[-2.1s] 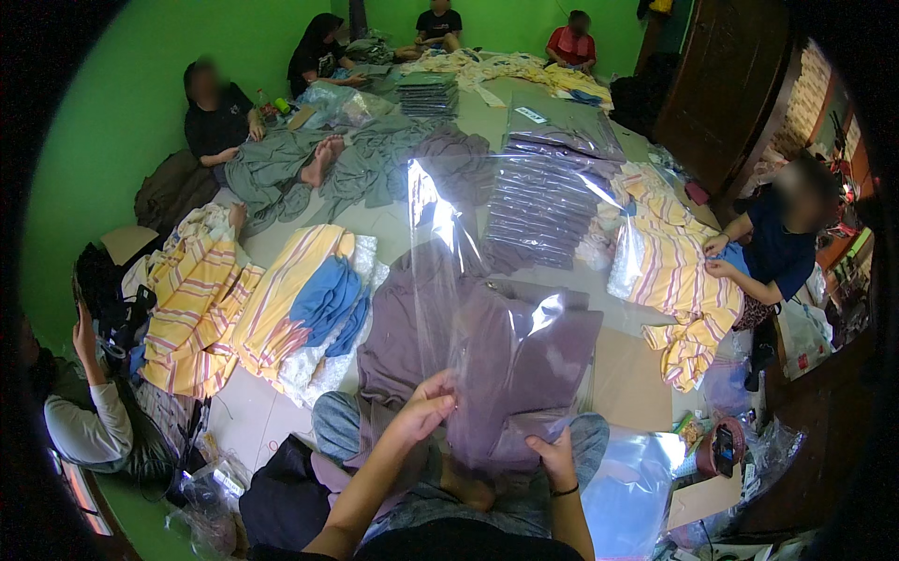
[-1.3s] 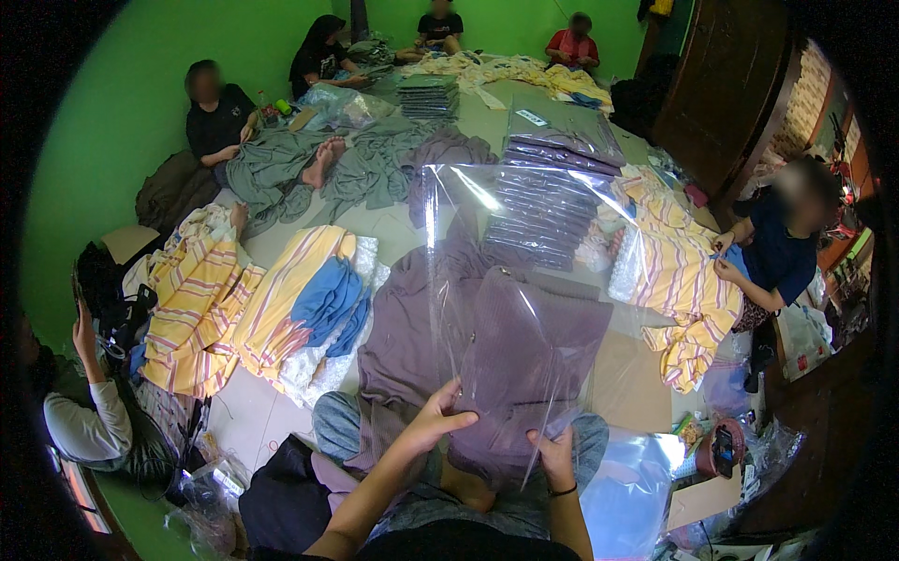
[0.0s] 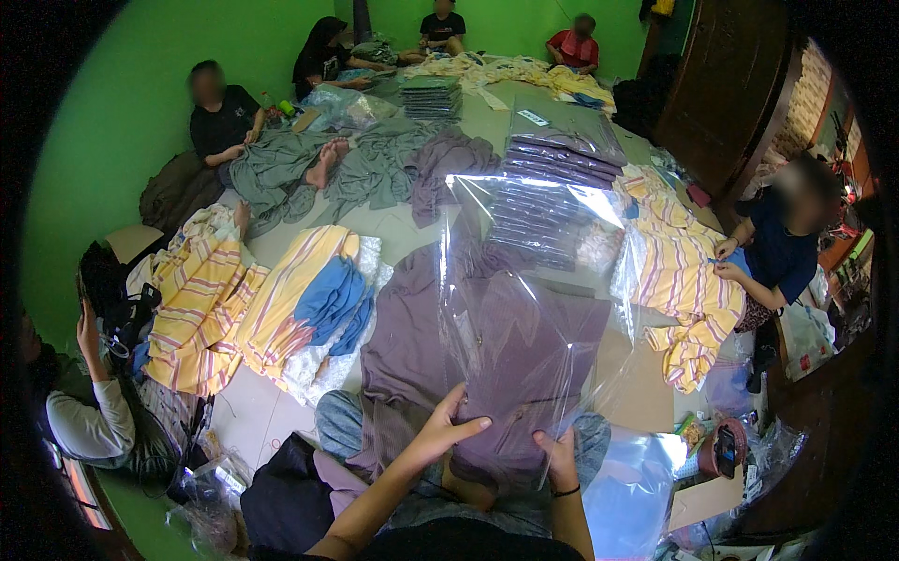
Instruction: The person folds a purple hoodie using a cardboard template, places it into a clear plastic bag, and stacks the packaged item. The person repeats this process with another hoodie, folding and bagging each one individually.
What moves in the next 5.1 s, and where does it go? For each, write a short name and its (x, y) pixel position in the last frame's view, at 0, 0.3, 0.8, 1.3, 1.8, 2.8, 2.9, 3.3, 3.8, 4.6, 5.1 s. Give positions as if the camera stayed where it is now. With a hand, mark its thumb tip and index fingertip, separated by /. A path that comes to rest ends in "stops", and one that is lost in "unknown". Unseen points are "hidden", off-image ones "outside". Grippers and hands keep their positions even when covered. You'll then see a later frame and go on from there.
folded purple hoodie: (528, 373) (523, 373) (522, 373) (519, 373) (516, 372) (513, 373) (513, 372) (511, 373) stops
clear plastic bag: (532, 318) (528, 320) (526, 323) (524, 327) (522, 329) (519, 334) (519, 333) (518, 336) (515, 339) (510, 344) (508, 346)
left hand: (489, 422)/(480, 383) (488, 421)/(477, 382) (489, 423)/(484, 390) (491, 421)/(484, 392) (487, 420)/(486, 395) (486, 419)/(484, 394) (486, 419)/(484, 394) (486, 417)/(484, 400) stops

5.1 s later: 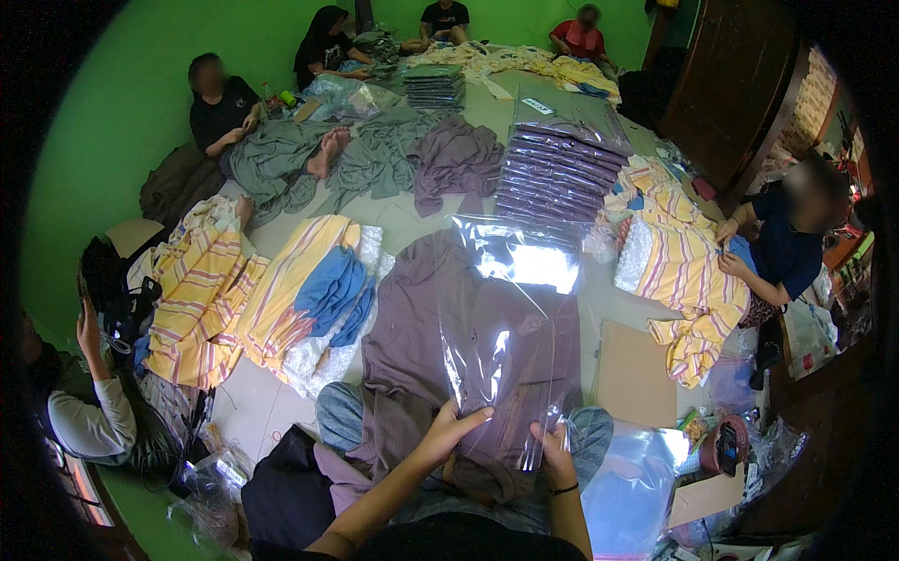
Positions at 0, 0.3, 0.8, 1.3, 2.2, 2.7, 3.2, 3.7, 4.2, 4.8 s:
folded purple hoodie: (510, 372) (509, 373) (506, 376) (503, 394) (500, 348) (499, 347) (503, 341) (506, 344) stops
clear plastic bag: (511, 338) (510, 340) (506, 342) (498, 352) (495, 323) (493, 328) (498, 329) (498, 330) stops
left hand: (490, 411)/(488, 398) (490, 411)/(488, 397) (488, 409)/(487, 396) (478, 400)/(481, 399) (480, 362)/(484, 369) (490, 365)/(498, 372) (482, 379)/(483, 381) (481, 374)/(482, 377) (478, 369)/(479, 372) (468, 372)/(462, 374)
right hand: (531, 425)/(534, 410) (531, 424)/(534, 409) (531, 424)/(533, 407) (518, 423)/(525, 396) (512, 378)/(530, 342) (509, 380)/(517, 343) (515, 373)/(524, 335) (512, 374)/(519, 336) (494, 377)/(497, 346) (468, 430)/(473, 395)

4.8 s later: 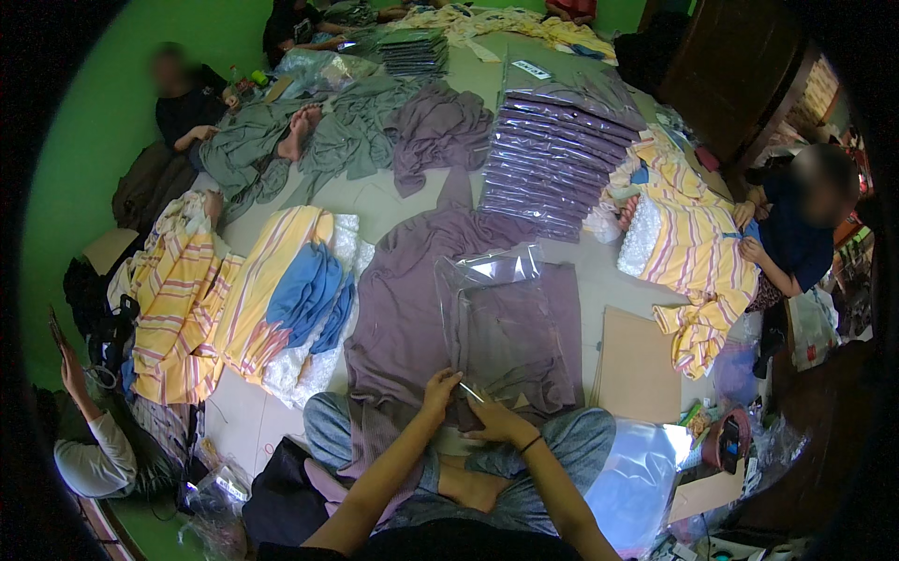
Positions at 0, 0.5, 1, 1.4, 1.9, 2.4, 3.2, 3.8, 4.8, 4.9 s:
folded purple hoodie: (503, 344) (499, 337) (494, 341) (488, 339) (482, 336) (482, 333) (479, 328) (479, 328) (488, 321) (486, 311)
clear plastic bag: (499, 325) (497, 320) (494, 324) (488, 323) (482, 321) (482, 320) (479, 322) (479, 320) (488, 315) (486, 304)
left hand: (461, 372)/(455, 370) (457, 357)/(451, 355) (442, 343)/(444, 342) (433, 344)/(432, 346) (429, 345)/(423, 343) (433, 354)/(425, 349) (423, 378)/(415, 371) (421, 372)/(410, 357) (404, 294)/(409, 293) (392, 260)/(400, 259)
right hand: (463, 435)/(467, 395) (554, 355)/(560, 354) (549, 357)/(552, 353) (552, 360)/(550, 357) (542, 363)/(540, 361) (537, 364)/(541, 362) (531, 392)/(536, 391) (531, 386)/(534, 387) (579, 314)/(572, 310) (604, 285)/(594, 278)

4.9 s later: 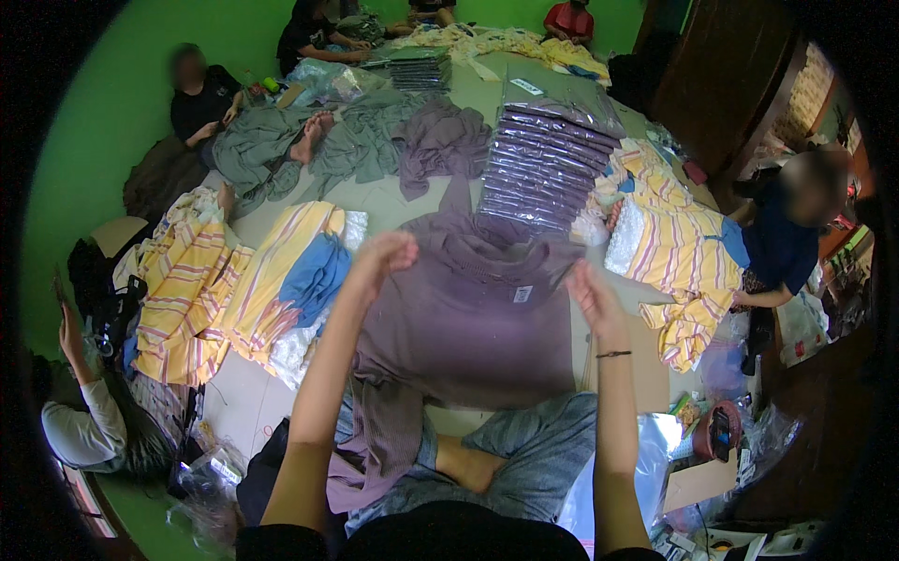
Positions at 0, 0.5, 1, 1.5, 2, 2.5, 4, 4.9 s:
folded purple hoodie: (485, 290) (483, 298) (483, 301) (471, 305) stops
clear plastic bag: (485, 283) (485, 280) (483, 301) (471, 310) stops
left hand: (403, 241)/(409, 242) (380, 182)/(391, 186) (402, 333)/(403, 336) (438, 369)/(437, 357) (452, 389)/(454, 376) (457, 370)/(455, 360) (449, 368)/(455, 364) (487, 398)/(479, 374)
right hand: (589, 270)/(580, 265) (617, 228)/(604, 223) (565, 338)/(559, 339) (481, 396)/(478, 377) (485, 384)/(486, 363) (489, 383)/(489, 361) (477, 373)/(479, 346) (479, 340)/(474, 323)

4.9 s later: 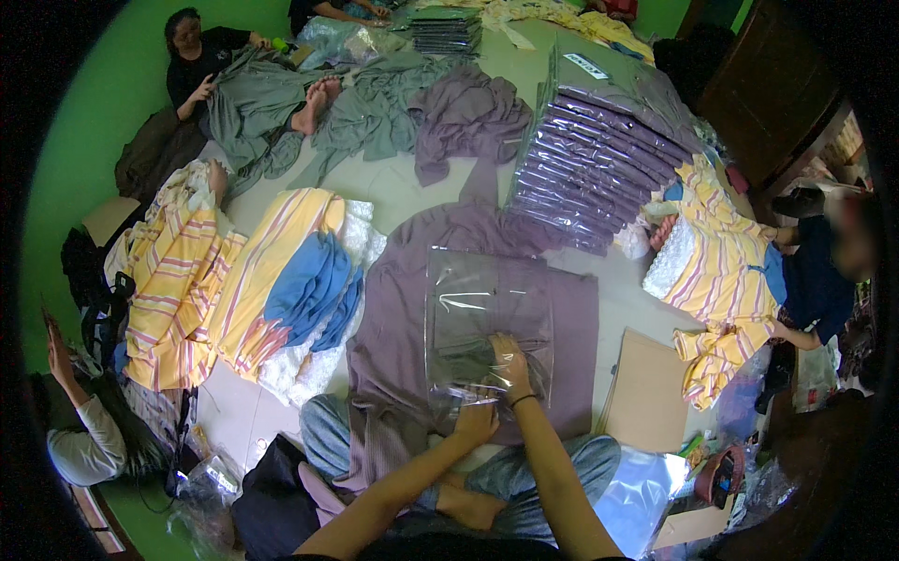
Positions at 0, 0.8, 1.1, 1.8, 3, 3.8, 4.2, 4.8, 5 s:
left hand: (497, 418)/(490, 391) (493, 416)/(487, 399) (490, 420)/(487, 393) (489, 421)/(487, 392) (491, 421)/(486, 390) (490, 423)/(487, 392) (489, 421)/(485, 394) (480, 444)/(479, 414) (485, 449)/(479, 418)
right hand: (494, 357)/(491, 337) (496, 358)/(516, 333) (488, 369)/(491, 345) (483, 365)/(493, 337) (484, 364)/(502, 337) (490, 369)/(500, 342) (488, 381)/(492, 354) (472, 390)/(475, 374) (464, 392)/(468, 378)

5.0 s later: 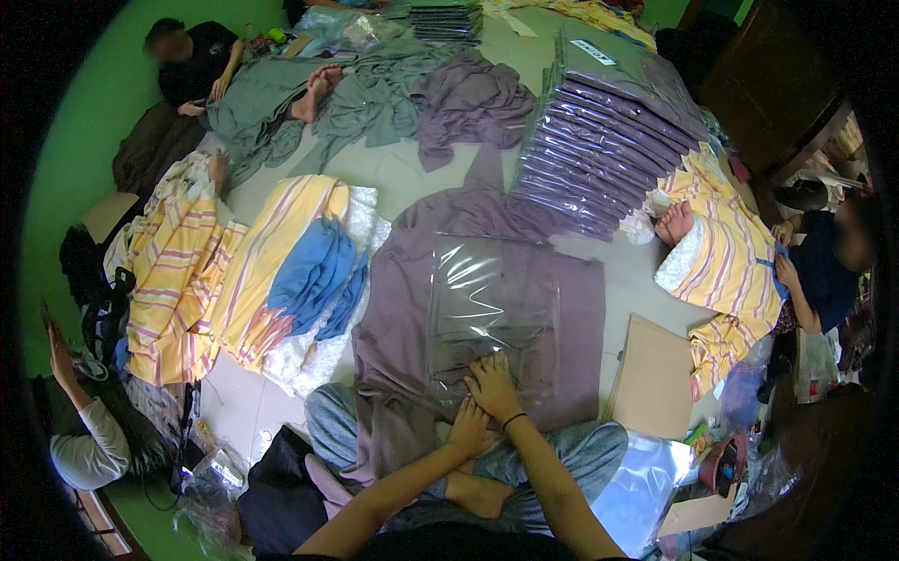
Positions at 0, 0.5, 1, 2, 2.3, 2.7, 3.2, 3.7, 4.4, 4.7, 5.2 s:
folded purple hoodie: (493, 307) (494, 308) (493, 304) (493, 287) (495, 287) (493, 292) (493, 291) (491, 295) (492, 295) (494, 282) (492, 292)
clear plastic bag: (493, 314) (494, 316) (492, 316) (494, 297) (494, 297) (492, 301) (492, 299) (492, 303) (491, 304) (493, 292) (491, 301)
left hand: (492, 437)/(486, 405) (488, 434)/(485, 411) (434, 362)/(426, 365) (465, 379)/(468, 357) (457, 366)/(453, 351) (451, 386)/(445, 371) (472, 382)/(470, 362) (474, 390)/(471, 373) (430, 357)/(422, 358) (430, 342)/(427, 344) (421, 362)/(424, 364)
right hand: (471, 379)/(475, 364) (479, 389)/(479, 371) (526, 378)/(529, 353) (492, 376)/(487, 349) (482, 366)/(479, 344) (469, 358)/(471, 345) (496, 368)/(491, 352) (494, 372)/(487, 352) (527, 373)/(534, 349) (520, 359)/(528, 332) (432, 375)/(430, 367)

